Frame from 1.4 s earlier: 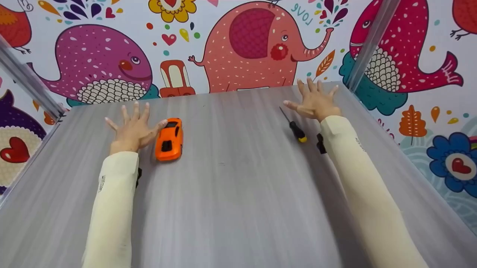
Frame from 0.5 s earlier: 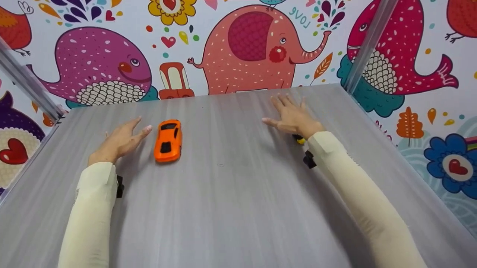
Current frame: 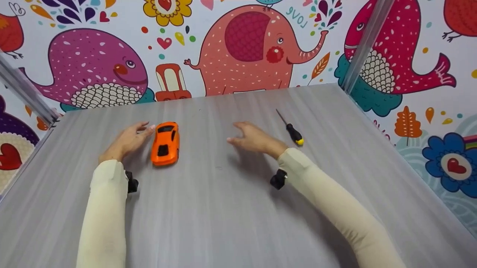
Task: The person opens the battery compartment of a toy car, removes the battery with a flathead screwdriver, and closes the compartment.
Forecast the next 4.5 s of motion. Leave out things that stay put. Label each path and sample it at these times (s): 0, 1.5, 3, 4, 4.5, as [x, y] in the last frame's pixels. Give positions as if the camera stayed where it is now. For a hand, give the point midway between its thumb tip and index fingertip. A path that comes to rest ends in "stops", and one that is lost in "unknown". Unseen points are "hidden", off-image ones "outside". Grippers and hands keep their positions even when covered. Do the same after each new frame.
orange toy car: [165, 144] [165, 143] [176, 146] [194, 146] [206, 145]
left hand: [152, 126] [163, 129] [159, 136] [170, 146] [181, 143]
right hand: [230, 134] [174, 157] [192, 153] [216, 144] [230, 137]

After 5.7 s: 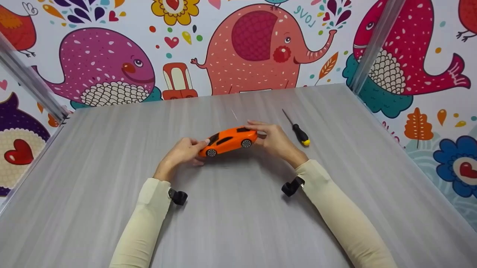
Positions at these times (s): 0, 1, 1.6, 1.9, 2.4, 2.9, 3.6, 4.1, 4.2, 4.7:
left hand: [207, 148] [215, 144] [212, 138] [210, 133] [209, 128] [210, 133] [215, 139] [216, 142] stops
right hand: [245, 138] [256, 135] [254, 139] [252, 141] [252, 145] [250, 151] [246, 154] [244, 163] [244, 164] [245, 154]

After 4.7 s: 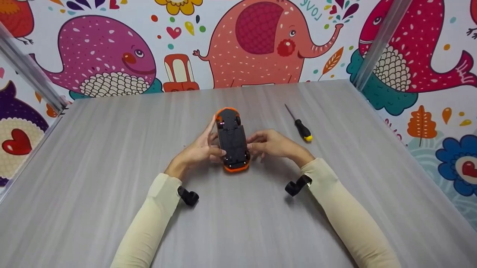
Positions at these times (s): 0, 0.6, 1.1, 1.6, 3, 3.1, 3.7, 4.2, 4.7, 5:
black battery cover: [233, 138] [234, 141] [233, 143] [233, 145] [232, 143] [232, 142] [236, 131] [253, 123] [262, 120] [266, 122]
right hand: [247, 149] [244, 136] [238, 138] [236, 139] [238, 137] [238, 137] [244, 124] [258, 116] [267, 113] [271, 114]

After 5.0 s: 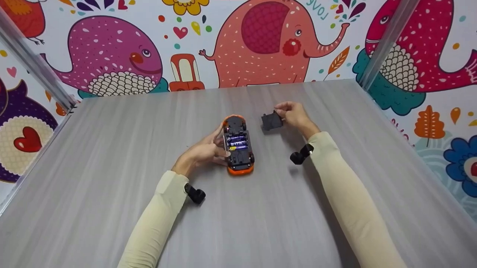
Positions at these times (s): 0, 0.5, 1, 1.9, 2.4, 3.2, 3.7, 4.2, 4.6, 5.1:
black and yellow screwdriver: [305, 125] [305, 125] [305, 125] [305, 125] [305, 125] [304, 123] [305, 123] [300, 120] [294, 124] [285, 125]
right hand: [277, 113] [279, 119] [278, 120] [288, 118] [298, 121] [304, 130] [308, 132] [309, 125] [302, 125] [293, 123]

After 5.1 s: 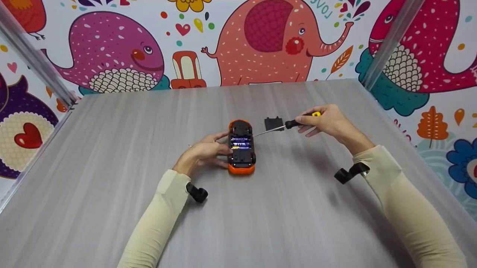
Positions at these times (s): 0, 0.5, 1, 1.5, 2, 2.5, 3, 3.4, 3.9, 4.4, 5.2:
black and yellow screwdriver: [289, 124] [283, 125] [278, 121] [267, 119] [265, 117] [266, 117] [275, 119] [282, 122] [284, 125] [286, 122] [284, 121]
right hand: [296, 122] [288, 123] [282, 122] [268, 118] [263, 115] [266, 115] [276, 117] [285, 120] [288, 124] [290, 121] [285, 118]

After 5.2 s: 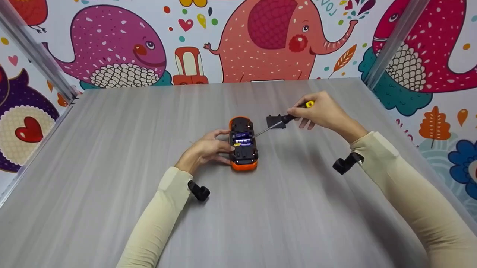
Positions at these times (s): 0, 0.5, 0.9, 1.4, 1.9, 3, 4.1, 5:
black and yellow screwdriver: [287, 118] [281, 119] [278, 119] [271, 118] [279, 117] [288, 124] [288, 121] [277, 121]
right hand: [288, 116] [282, 118] [278, 116] [270, 116] [284, 116] [294, 124] [293, 119] [279, 119]

